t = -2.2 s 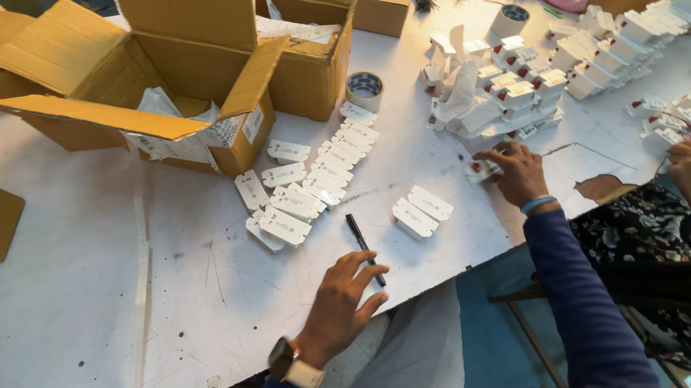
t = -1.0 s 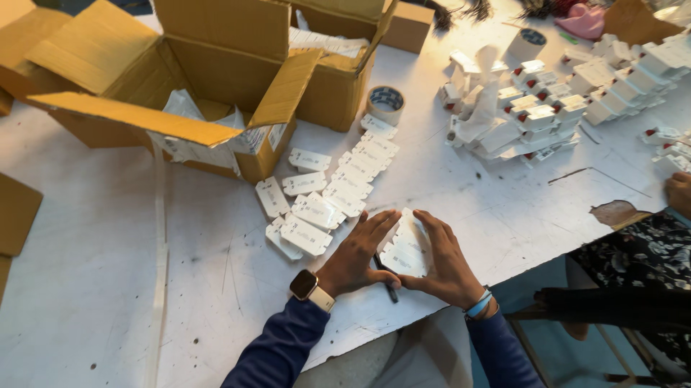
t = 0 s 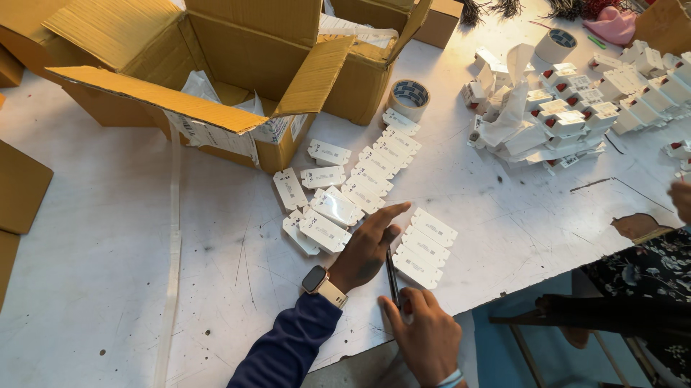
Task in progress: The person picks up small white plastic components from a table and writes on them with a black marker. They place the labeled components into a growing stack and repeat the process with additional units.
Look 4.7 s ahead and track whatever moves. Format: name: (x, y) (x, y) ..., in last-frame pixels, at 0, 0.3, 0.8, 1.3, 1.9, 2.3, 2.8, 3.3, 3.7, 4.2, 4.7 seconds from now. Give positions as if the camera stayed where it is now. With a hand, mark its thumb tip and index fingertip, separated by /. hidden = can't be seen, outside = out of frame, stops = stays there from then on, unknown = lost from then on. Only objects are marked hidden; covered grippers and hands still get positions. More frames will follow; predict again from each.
black marker: (393, 278) (418, 273) (469, 292) (450, 249) (461, 262) (454, 262) (469, 272) (432, 292) (429, 287) stops
small white plastic component: (417, 267) (417, 267) (415, 268) (414, 269) (404, 291) (403, 290) (402, 289) (399, 290) (396, 290) stops
small white plastic component: (425, 248) (425, 248) (425, 248) (420, 248) (413, 271) (412, 270) (411, 271) (407, 265) stops
small white plastic component: (434, 227) (434, 227) (434, 227) (425, 228) (422, 250) stops
left hand: (397, 228)/(405, 204) (408, 255)/(414, 235) (437, 293)/(438, 275) (405, 313)/(410, 214) (390, 324)/(417, 229) (388, 326)/(417, 228) (390, 327)/(415, 222) (383, 323)/(424, 227) (384, 325)/(426, 231) (378, 321)/(425, 233) (379, 319)/(424, 232)
right hand: (387, 303)/(403, 297) (446, 301)/(446, 296) (451, 269)/(450, 287) (420, 269)/(440, 235) (449, 254)/(457, 239) (452, 251)/(456, 238) (467, 257)/(457, 253) (409, 286)/(408, 282) (409, 279)/(407, 280) (410, 279)/(413, 287) (409, 279)/(413, 287)

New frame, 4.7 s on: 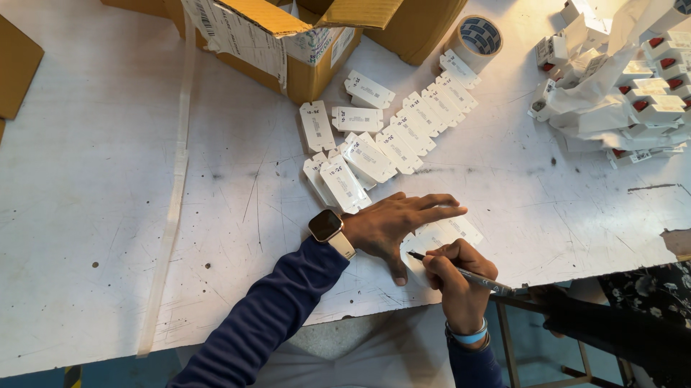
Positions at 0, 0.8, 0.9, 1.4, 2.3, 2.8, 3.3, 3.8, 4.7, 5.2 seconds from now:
black marker: (462, 272) (463, 269) (465, 267) (475, 270) (468, 265) (466, 266) (482, 261) (480, 252) stops
right hand: (433, 255)/(436, 264) (434, 252)/(435, 262) (436, 252)/(435, 260) (448, 253)/(447, 261) (438, 246)/(439, 258) (439, 247)/(438, 257) (456, 243)/(455, 253) (453, 235)/(452, 246) (455, 233)/(455, 246) (458, 232)/(454, 244)

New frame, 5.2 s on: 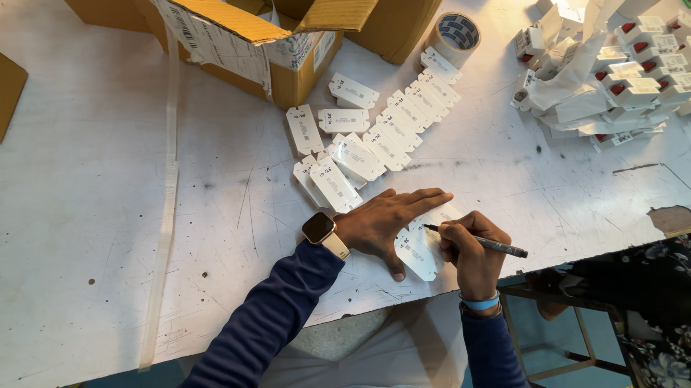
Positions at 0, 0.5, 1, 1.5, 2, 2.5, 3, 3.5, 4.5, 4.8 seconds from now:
black marker: (476, 239) (481, 240) (480, 238) (489, 224) stops
right hand: (451, 223)/(448, 236) (456, 222)/(453, 233) (455, 222)/(452, 234) (462, 210)/(461, 221) (461, 209)/(461, 221) (461, 207)/(460, 218) stops

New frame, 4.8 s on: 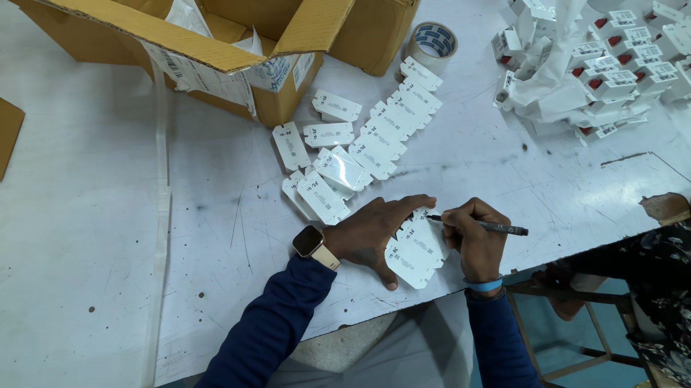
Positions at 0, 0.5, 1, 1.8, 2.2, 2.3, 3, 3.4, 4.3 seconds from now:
black marker: (478, 224) (491, 237) (460, 253) (368, 272) (441, 181) (425, 160) (432, 205) (464, 205) (455, 163)
small white plastic component: (407, 265) (407, 267) (417, 265) (333, 247) (396, 155) (380, 150) (331, 165) stops
small white plastic component: (421, 249) (422, 249) (431, 242) (402, 207) (402, 207) (402, 207) (402, 204) (421, 176) (347, 145)
small white plastic component: (433, 231) (436, 230) (440, 221) (428, 161) (428, 161) (428, 161) (428, 161) (428, 161) (426, 149)
left hand: (389, 295)/(431, 202) (390, 293)/(433, 200) (411, 286)/(429, 194) (316, 258)/(300, 253) (315, 224)/(298, 236) (315, 220)/(297, 235) (307, 218)/(293, 235) (301, 213)/(293, 240) (304, 212)/(294, 235)
right hand: (454, 212)/(449, 222) (473, 213)/(474, 208) (413, 281)/(449, 228) (346, 264)/(354, 252) (409, 158)/(421, 171) (400, 141)/(408, 153) (407, 186)/(429, 192) (426, 188)/(447, 199) (428, 163)/(451, 154)

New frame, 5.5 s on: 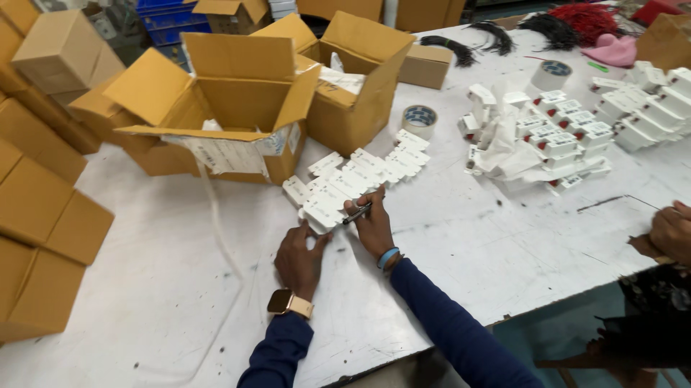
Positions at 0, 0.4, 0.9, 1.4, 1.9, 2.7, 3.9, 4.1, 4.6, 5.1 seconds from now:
black marker: (358, 212) (489, 170) (525, 138) (523, 139) (511, 159) (410, 263) (411, 269) (404, 284) (480, 187) (482, 219)
small white plastic component: hidden hidden hidden hidden hidden (367, 304) (372, 289) (368, 292) stops
small white plastic component: hidden hidden hidden hidden hidden (380, 283) (378, 268) (375, 272) (375, 275) (380, 275)
small white plastic component: hidden hidden hidden (485, 183) (485, 183) (485, 183) (485, 183) (485, 183) (472, 194) (458, 204)
left hand: (332, 234)/(309, 219) (321, 233)/(310, 236) (322, 233)/(313, 238) (321, 233)/(312, 240) (322, 231)/(314, 236) (375, 299)/(379, 254) (380, 319)/(374, 243) (379, 322)/(375, 244) (373, 332)/(377, 259) (367, 329)/(374, 253)
right hand: (348, 202)/(361, 200) (483, 171)/(495, 165) (521, 140)/(532, 131) (516, 153)/(524, 134) (508, 180)/(511, 158) (388, 262)/(386, 267) (387, 265)/(408, 263) (385, 281)/(402, 278) (468, 181)/(484, 180) (463, 218)/(478, 216)

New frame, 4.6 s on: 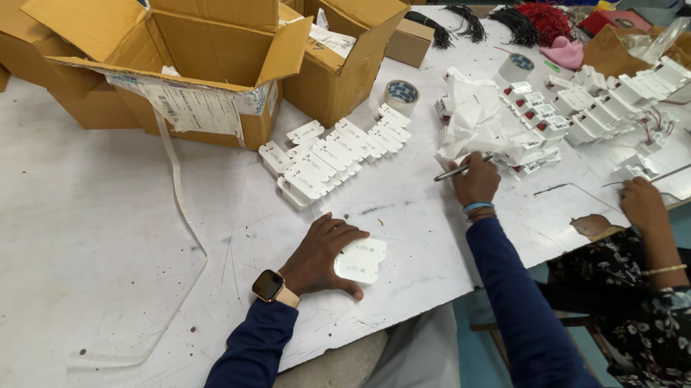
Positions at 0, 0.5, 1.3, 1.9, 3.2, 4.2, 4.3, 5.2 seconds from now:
black marker: (461, 169) (464, 199) (400, 251) (391, 276) (392, 270) stops
small white plastic component: (457, 174) (444, 184) (373, 240) (372, 237) stops
left hand: (362, 304)/(367, 232) (356, 301)/(364, 226) (353, 312)/(362, 219) (347, 311)/(367, 224) (350, 309)/(368, 231) (350, 310)/(368, 233) (350, 309)/(368, 232) (351, 308)/(365, 224)
right hand: (450, 162)/(465, 163) (445, 198)/(461, 196) (375, 257)/(399, 245) (368, 276)/(360, 270) (366, 270)/(363, 271) (363, 270)/(363, 273) (364, 269)/(364, 272) (367, 265)/(365, 268)

